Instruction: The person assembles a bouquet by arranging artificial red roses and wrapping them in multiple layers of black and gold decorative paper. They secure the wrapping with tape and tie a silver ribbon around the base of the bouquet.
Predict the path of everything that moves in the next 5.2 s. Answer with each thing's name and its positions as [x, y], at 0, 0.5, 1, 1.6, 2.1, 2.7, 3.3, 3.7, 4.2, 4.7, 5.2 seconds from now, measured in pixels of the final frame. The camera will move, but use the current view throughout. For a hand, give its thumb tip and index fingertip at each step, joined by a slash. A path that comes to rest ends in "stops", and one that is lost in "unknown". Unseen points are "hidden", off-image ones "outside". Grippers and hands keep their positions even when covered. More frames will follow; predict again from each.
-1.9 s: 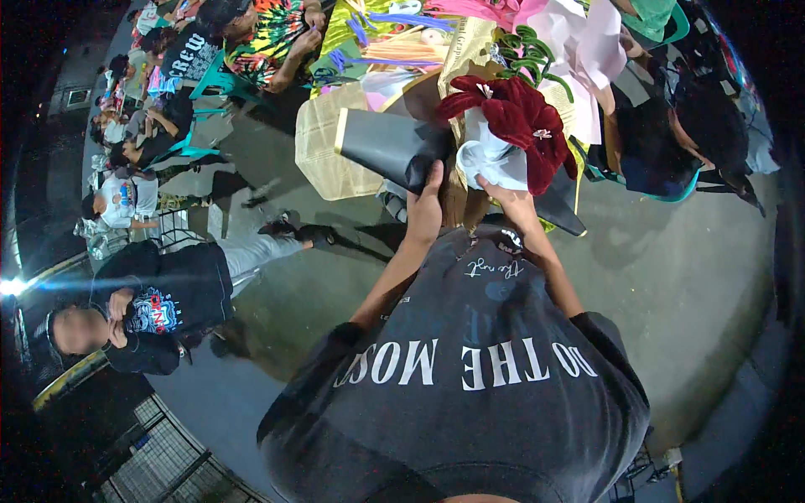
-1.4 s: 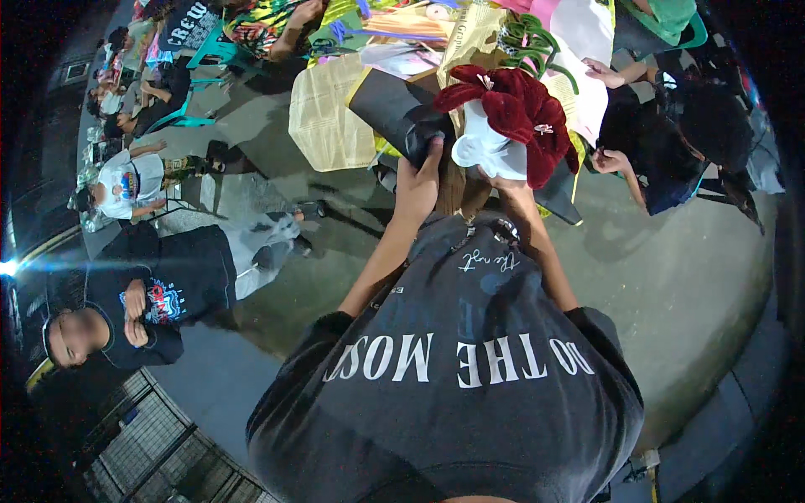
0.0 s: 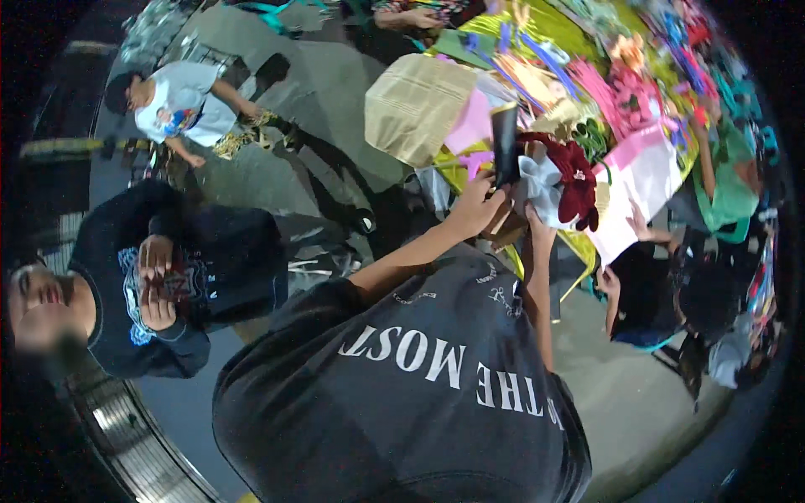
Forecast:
black wrapping sheet with gold edge: [506, 145] [479, 140] [473, 131] [473, 116] [480, 118] [499, 142] [473, 119] [474, 118] [468, 144] [483, 159] [473, 149]
red flower bouquet in white and brown wrap: [553, 182] [558, 152] [563, 133] [551, 124] [554, 129] [563, 165] [584, 200] [582, 196] [566, 163] [573, 149] [570, 163]
left hand: [502, 189]/[503, 182] [464, 143]/[472, 141] [449, 127]/[457, 128] [480, 133]/[477, 125] [496, 139]/[492, 123] [490, 131]/[499, 125] [444, 110]/[452, 106] [438, 99]/[451, 100] [426, 121]/[440, 120] [447, 139]/[460, 139] [455, 138]/[462, 135]
right hand: [521, 204]/[539, 189] [540, 182]/[532, 174] [547, 162]/[541, 151] [539, 157]/[545, 140] [535, 160]/[545, 140] [543, 200]/[558, 176] [563, 218]/[568, 212] [563, 215]/[561, 211] [551, 178]/[557, 175] [560, 157]/[565, 157] [556, 180]/[573, 176]

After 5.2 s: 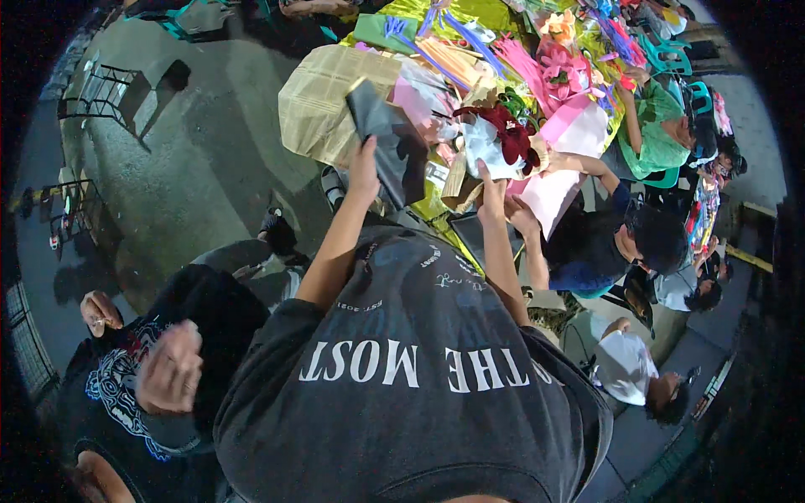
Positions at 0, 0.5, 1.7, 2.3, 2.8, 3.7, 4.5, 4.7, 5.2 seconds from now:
black wrapping sheet with gold edge: [392, 145] [437, 139] [425, 126] [416, 131] [410, 128] [421, 155] [482, 203] [486, 213] [484, 229]
red flower bouquet in white and brown wrap: [493, 142] [493, 131] [494, 126] [500, 126] [502, 127] [498, 158] stops
left hand: [373, 138]/[379, 132] [432, 155]/[439, 149] [425, 153]/[435, 144] [401, 146]/[408, 135] [381, 127]/[394, 122] [395, 131]/[402, 132] [477, 220]/[497, 193] [486, 218]/[501, 196] [493, 209]/[500, 201]
right hand: [481, 162]/[497, 153] [476, 153]/[497, 141] [475, 155]/[492, 141] [481, 151]/[502, 139] [484, 151]/[506, 140] [460, 185]/[473, 163] [488, 211]/[502, 206] [490, 212]/[501, 210] [501, 213]/[507, 212]

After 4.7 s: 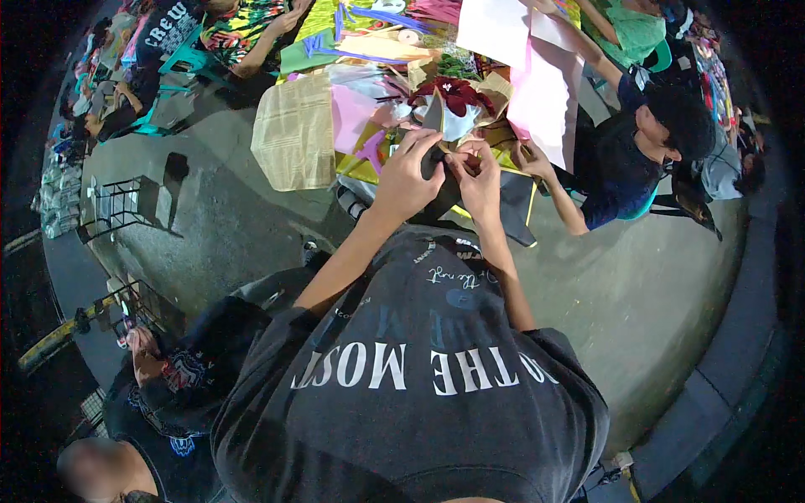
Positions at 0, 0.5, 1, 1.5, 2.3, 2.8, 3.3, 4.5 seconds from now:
black wrapping sheet with gold edge: [440, 161] [443, 178] [440, 185] [439, 200] [443, 207] [446, 212] [449, 212] [445, 218]
left hand: [440, 165]/[441, 136] [437, 153]/[441, 141] [436, 150]/[436, 142] [440, 168]/[437, 162] [439, 174]/[437, 168] [443, 177]/[439, 170] [444, 182]/[442, 173] [439, 191]/[438, 182]
right hand: [450, 159]/[460, 151] [459, 154]/[463, 150] [454, 154]/[459, 149] [448, 172]/[462, 161] [450, 184]/[460, 166] [451, 187]/[465, 173] [453, 190]/[462, 169] [460, 199]/[470, 178]

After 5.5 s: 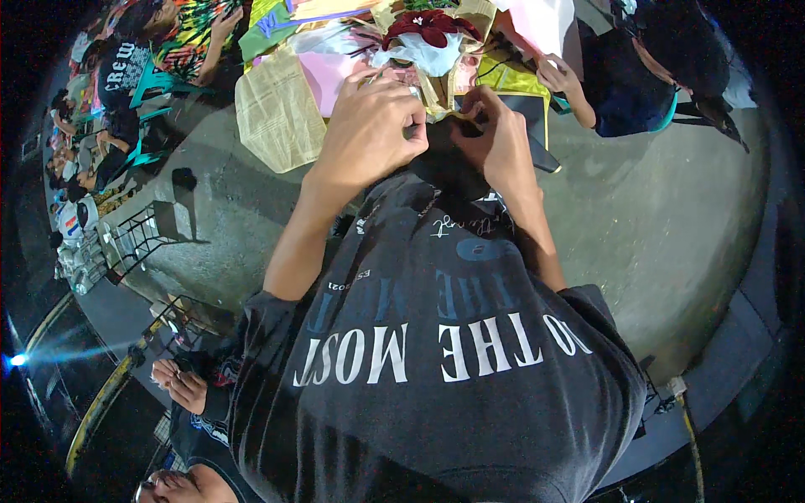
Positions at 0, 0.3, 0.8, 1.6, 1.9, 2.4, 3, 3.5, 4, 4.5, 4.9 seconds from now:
black wrapping sheet with gold edge: [443, 153] [441, 152] [439, 150] [335, 60] [321, 66] [364, 58] [369, 57] [370, 56] [371, 57] [368, 59] [365, 67]
left hand: [417, 127]/[411, 123] [407, 123]/[401, 119] [394, 127]/[387, 118] [273, 103]/[269, 108] [281, 110]/[276, 111] [370, 107]/[367, 103] [393, 110]/[393, 100] [396, 112]/[397, 102] stops
right hand: [461, 127]/[473, 106] [457, 127]/[469, 104] [457, 125]/[472, 106] [380, 91]/[376, 65] [368, 93]/[362, 65] [399, 95]/[397, 79] [413, 100]/[400, 79] [409, 97]/[404, 78] [411, 94]/[404, 76] [409, 87]/[402, 73] [408, 86]/[398, 76]

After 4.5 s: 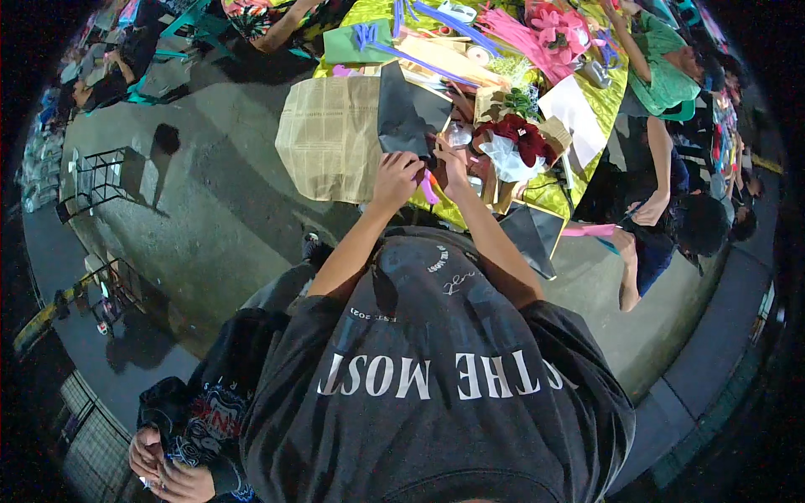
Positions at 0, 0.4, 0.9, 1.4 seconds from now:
black wrapping sheet with gold edge: [411, 113] [406, 119] [398, 130] [400, 134]
left hand: [420, 172]/[422, 164] [422, 170]/[424, 162] [389, 151]/[384, 148] [349, 148]/[345, 144]
right hand: [434, 151]/[431, 136] [433, 150]/[427, 137] [428, 171]/[427, 148] [435, 178]/[438, 157]

